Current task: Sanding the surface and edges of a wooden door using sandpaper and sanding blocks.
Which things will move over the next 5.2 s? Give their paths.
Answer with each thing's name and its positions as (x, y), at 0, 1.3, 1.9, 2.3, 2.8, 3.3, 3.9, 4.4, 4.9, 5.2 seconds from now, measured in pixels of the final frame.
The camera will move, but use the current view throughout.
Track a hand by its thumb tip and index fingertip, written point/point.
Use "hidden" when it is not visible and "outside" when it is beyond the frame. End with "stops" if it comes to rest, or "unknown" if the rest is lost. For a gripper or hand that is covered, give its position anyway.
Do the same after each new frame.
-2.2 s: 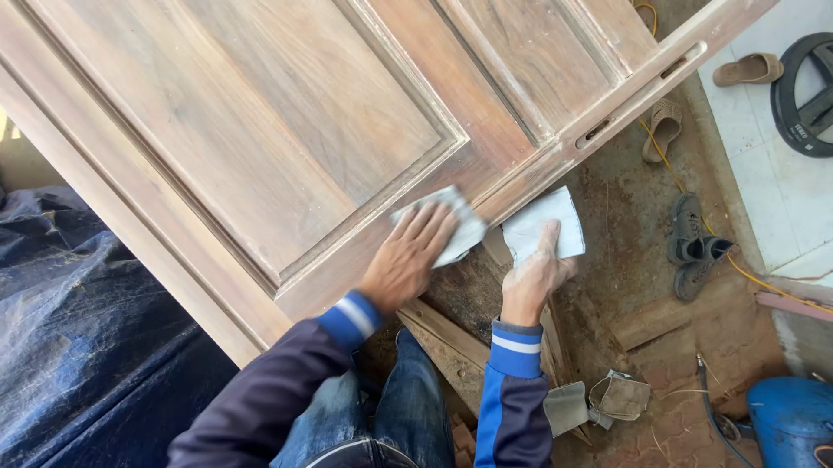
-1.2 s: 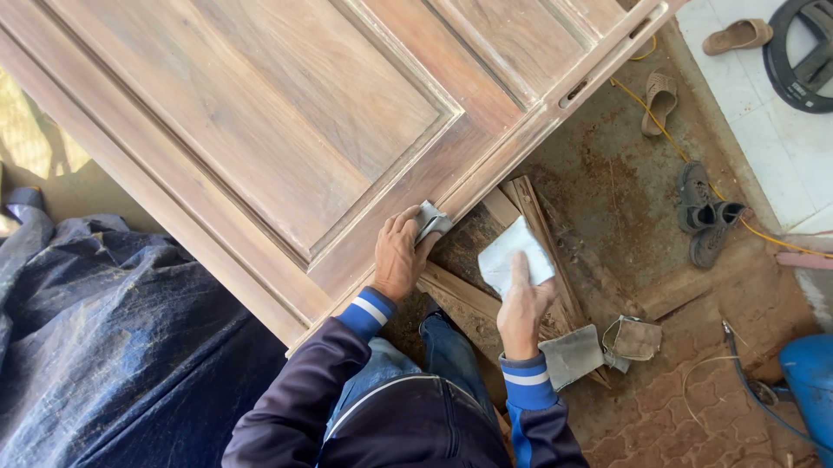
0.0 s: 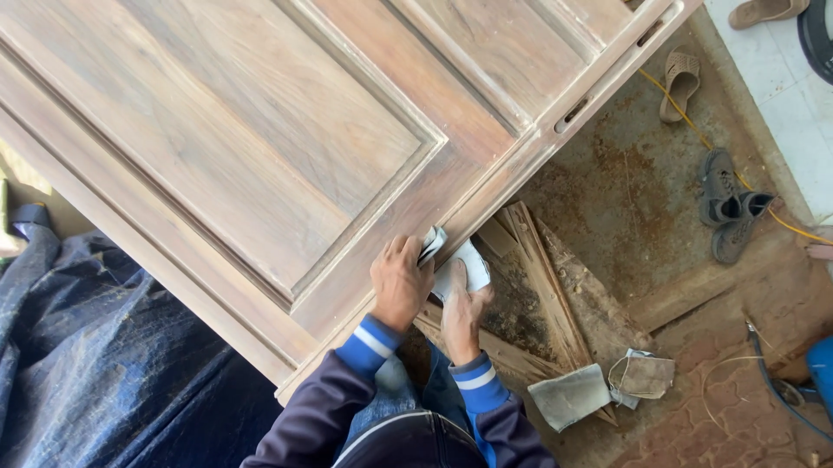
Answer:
crumpled folded blue-backed sandpaper: (429, 246) (433, 279) (440, 271) (478, 235) (463, 254) (356, 330) (346, 333) (316, 362) (329, 369) (404, 307)
flat white-backed gray sandpaper: (463, 270) (483, 277) (474, 287) (483, 295) (487, 297) (484, 349) (459, 335) (458, 335) (462, 367) (456, 351)
left hand: (429, 253)/(426, 239) (428, 293)/(431, 271) (432, 283)/(437, 267) (469, 248)/(479, 215) (455, 275)/(451, 257) (355, 342)/(351, 329) (348, 347)/(338, 337) (319, 371)/(315, 354) (330, 382)/(327, 367) (402, 320)/(394, 304)
right hand: (458, 260)/(457, 252) (487, 276)/(484, 270) (475, 292)/(473, 280) (483, 294)/(480, 288) (491, 295)/(484, 285) (489, 350)/(490, 334) (465, 339)/(464, 325) (462, 334)/(467, 321) (465, 370)/(468, 353) (459, 350)/(464, 336)

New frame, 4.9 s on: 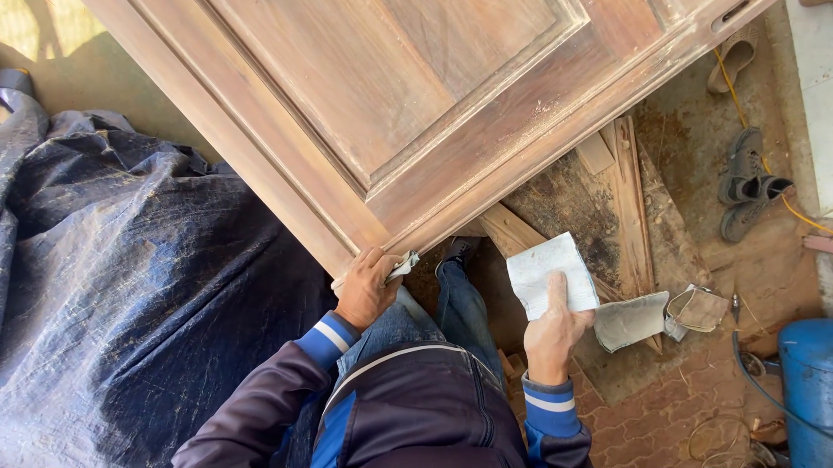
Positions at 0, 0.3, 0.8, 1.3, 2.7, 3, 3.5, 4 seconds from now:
crumpled folded blue-backed sandpaper: (402, 265) (491, 210) (548, 164) (349, 294) (446, 216) (279, 327) (397, 278) (502, 202)
flat white-backed gray sandpaper: (552, 276) (540, 262) (556, 265) (554, 269) (505, 276) (492, 279) (486, 298) (492, 296)
left hand: (401, 279)/(403, 262) (486, 225)/(482, 206) (533, 186)/(543, 153) (352, 302)/(352, 295) (438, 228)/(437, 212) (280, 332)/(279, 325) (387, 292)/(388, 277) (485, 207)/(490, 196)
right hand: (558, 277)/(557, 263) (546, 260)/(549, 249) (562, 263)/(556, 254) (558, 268)/(555, 256) (508, 275)/(507, 263) (493, 285)/(498, 269) (492, 298)/(492, 285) (500, 299)/(502, 286)

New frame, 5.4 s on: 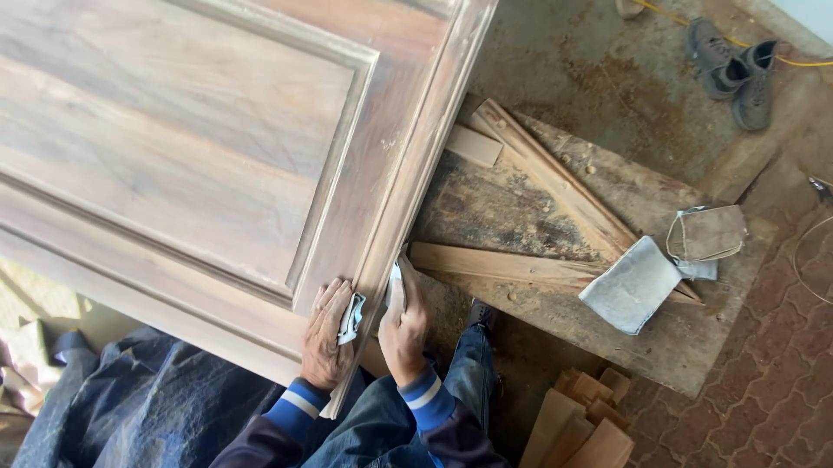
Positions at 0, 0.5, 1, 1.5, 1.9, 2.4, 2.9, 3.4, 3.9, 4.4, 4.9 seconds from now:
crumpled folded blue-backed sandpaper: (351, 319) (350, 306) (343, 304) (345, 302) (345, 304) (345, 300) (348, 302) (392, 192) stops
flat white-backed gray sandpaper: (396, 286) (402, 288) (396, 308) (397, 316) (397, 336) (393, 319) (445, 250) (448, 176) (484, 84) (499, 61) (511, 34)
left hand: (356, 321)/(349, 288) (355, 312)/(344, 281) (345, 308)/(332, 282) (346, 308)/(336, 283) (345, 305)/(339, 281) (344, 305)/(336, 280) (348, 309)/(345, 279) (399, 201)/(387, 161) (388, 196)/(387, 163) stops
right hand: (398, 290)/(396, 273) (396, 289)/(398, 279) (390, 302)/(388, 299) (393, 336)/(389, 315) (378, 350)/(378, 344) (382, 324)/(381, 323) (456, 255)/(454, 245) (449, 171)/(442, 181) (484, 90)/(469, 107) (490, 65)/(481, 70) (501, 35)/(500, 37)

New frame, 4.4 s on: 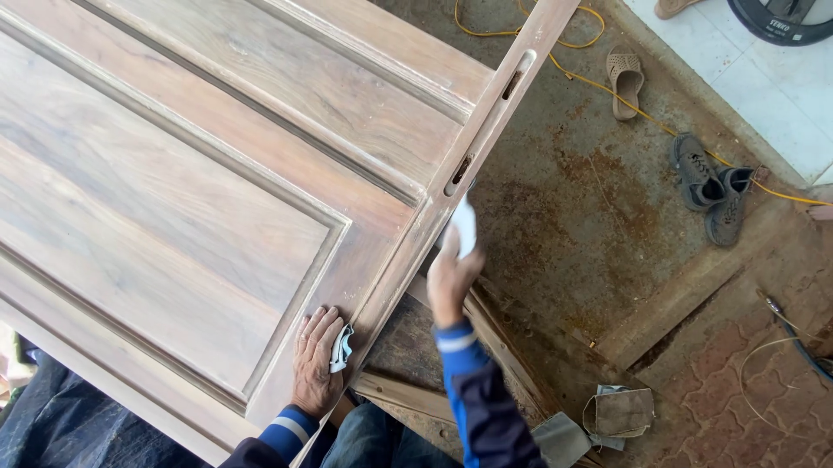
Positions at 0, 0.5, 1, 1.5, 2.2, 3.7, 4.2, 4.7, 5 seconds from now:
crumpled folded blue-backed sandpaper: (341, 348) (341, 347) (342, 349) (347, 345) (344, 343) (365, 416) (426, 225) (419, 263) (469, 318)
flat white-backed gray sandpaper: (463, 226) (481, 194) (487, 186) (422, 297) (409, 445) (782, 366) outside outside (667, 110)
left hand: (340, 348)/(341, 318) (343, 346)/(341, 316) (343, 348)/(342, 318) (344, 344)/(347, 317) (349, 344)/(355, 326) (364, 417)/(347, 409) (419, 232)/(413, 221) (421, 268)/(405, 260) (468, 316)/(450, 313)
right hand: (454, 230)/(447, 228) (471, 196)/(471, 192) (477, 191)/(477, 186) (415, 302)/(410, 291) (409, 462)/(412, 439) (780, 377)/(777, 360) unknown

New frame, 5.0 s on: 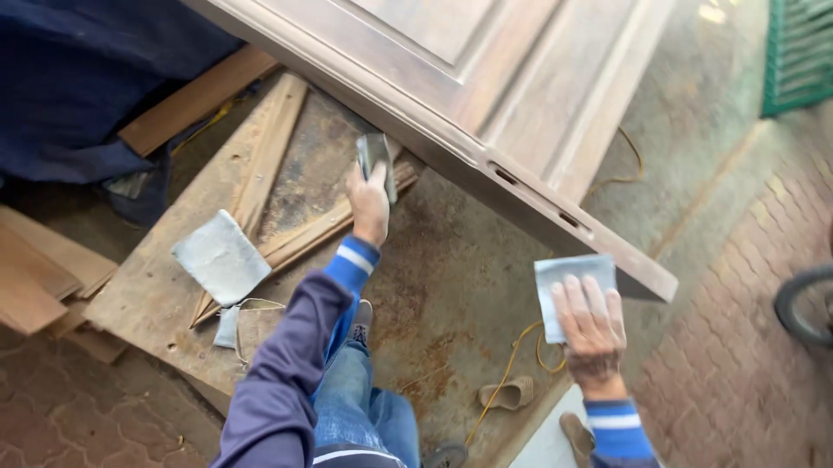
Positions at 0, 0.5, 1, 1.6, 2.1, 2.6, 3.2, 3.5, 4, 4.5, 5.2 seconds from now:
crumpled folded blue-backed sandpaper: (376, 165) (499, 243) (526, 203) (517, 200) (517, 199) (515, 198) (478, 223) (467, 248) (494, 199) (545, 166) (537, 174)
flat white-backed gray sandpaper: (575, 294) (426, 137) (360, 81) (339, 68) (367, 81) (379, 98) (449, 152) (478, 204) (485, 236) (438, 183) (426, 134)
left hand: (381, 162)/(381, 148) (489, 261)/(487, 224) (520, 207)/(512, 175) (516, 207)/(505, 178) (516, 207)/(511, 183) (514, 205)/(508, 178) (489, 229)/(478, 211) (476, 261)/(482, 241) (488, 233)/(497, 224) (456, 201)/(409, 178) (455, 128)/(416, 124)
right hand: (566, 311)/(558, 286) (446, 171)/(425, 149) (398, 103)/(374, 102) (367, 97)/(348, 89) (411, 118)/(375, 110) (413, 118)/(389, 116) (464, 167)/(449, 163) (485, 207)/(470, 201) (500, 238)/(497, 222) (563, 168)/(553, 153) (539, 186)/(536, 166)

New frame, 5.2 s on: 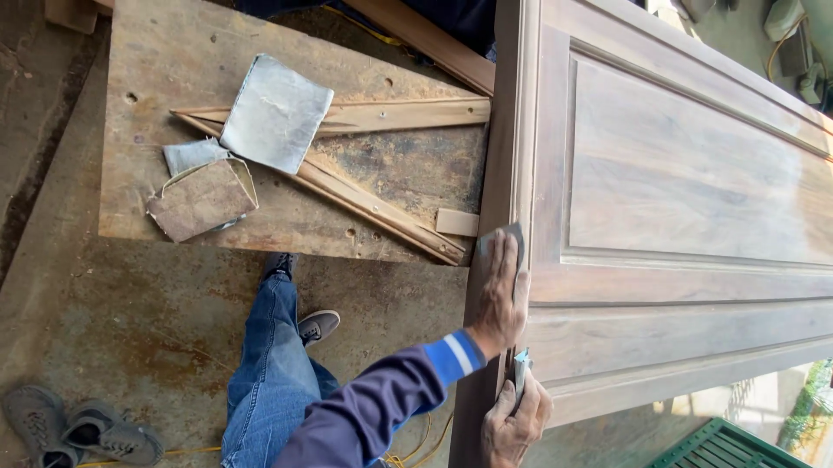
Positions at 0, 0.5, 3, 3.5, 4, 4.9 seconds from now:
crumpled folded blue-backed sandpaper: (521, 373) (524, 370) hidden hidden (519, 379) (511, 433)
flat white-backed gray sandpaper: (502, 250) (509, 199) (519, 132) (514, 103) (510, 67) (506, 194)
left hand: (523, 274)/(507, 235) (523, 221)/(511, 186) (510, 151)/(522, 134) (504, 123)/(514, 107) (499, 95)/(506, 83) (501, 223)/(507, 203)

